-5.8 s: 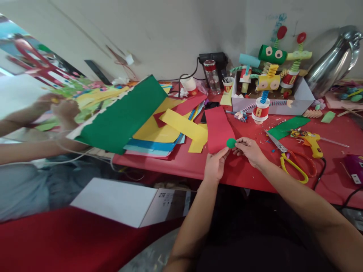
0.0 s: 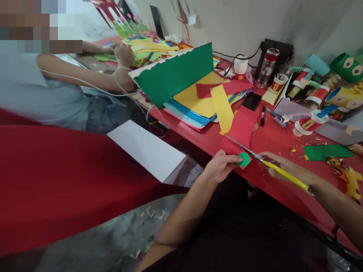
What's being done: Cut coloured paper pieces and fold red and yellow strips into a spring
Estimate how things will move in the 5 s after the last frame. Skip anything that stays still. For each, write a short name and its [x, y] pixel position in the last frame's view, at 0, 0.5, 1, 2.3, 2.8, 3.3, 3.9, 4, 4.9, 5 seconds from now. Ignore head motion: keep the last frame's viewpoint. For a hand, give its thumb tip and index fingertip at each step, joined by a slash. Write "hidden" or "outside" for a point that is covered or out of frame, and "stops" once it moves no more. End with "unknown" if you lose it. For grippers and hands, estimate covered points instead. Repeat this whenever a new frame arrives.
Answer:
small green paper circle: [244, 159] [244, 162] [287, 175] [295, 162] [287, 157] [278, 153] [274, 147] [278, 147] [266, 144] [267, 147]
scissors with yellow and red handles: [259, 158] [266, 154] [322, 166] [306, 189] [311, 186] [302, 181] [292, 174] stops
small red paper piece: hidden [228, 152] [277, 158] [307, 151] [297, 159] [279, 166] [280, 153] stops
left hand: [246, 159]/[240, 158] [248, 161]/[244, 156] [293, 175]/[281, 150] [300, 165]/[285, 159] [288, 159]/[278, 156] [281, 155]/[271, 153] [278, 150]/[271, 148] [282, 151]/[276, 147] [267, 146]/[270, 143] [268, 148]/[270, 145]
right hand: [262, 172]/[254, 162] [266, 167]/[264, 157] [297, 177]/[307, 164] [311, 204]/[285, 184] [321, 201]/[297, 194] [304, 184]/[289, 188] [299, 182]/[289, 167] [301, 182]/[289, 167] [294, 159]/[294, 158] [293, 158]/[293, 156]

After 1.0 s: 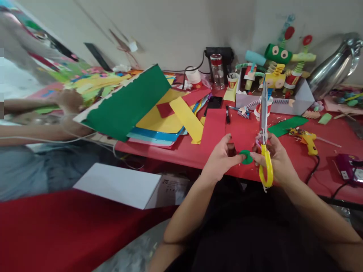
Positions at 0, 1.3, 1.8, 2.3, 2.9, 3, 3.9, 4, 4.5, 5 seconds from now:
small green paper circle: [246, 157] [249, 143] [246, 141] [241, 141] [236, 137] [240, 136] [232, 137] [233, 139] [226, 140] [232, 137]
scissors with yellow and red handles: [264, 140] [270, 162] [268, 158] [264, 157] [264, 153] [262, 153] [263, 154] [263, 154] [263, 154] [279, 147]
small red paper piece: [240, 145] [260, 130] [258, 140] [248, 151] [247, 140] stops
left hand: [248, 155]/[238, 138] [252, 145]/[243, 145] [246, 143]/[239, 144] [243, 142]/[236, 143] [239, 138]/[236, 138] [242, 138]/[240, 136] [232, 138]/[235, 134] [233, 140]/[236, 136] [227, 140]/[226, 137] [236, 146]/[241, 144]
right hand: [248, 156]/[258, 142] [272, 172]/[257, 165] [274, 167]/[263, 169] [263, 159]/[260, 166] [271, 158]/[261, 149] [272, 157]/[261, 149] [262, 140]/[262, 139] [261, 140]/[261, 138] [282, 166]/[272, 155] [285, 160]/[285, 154]

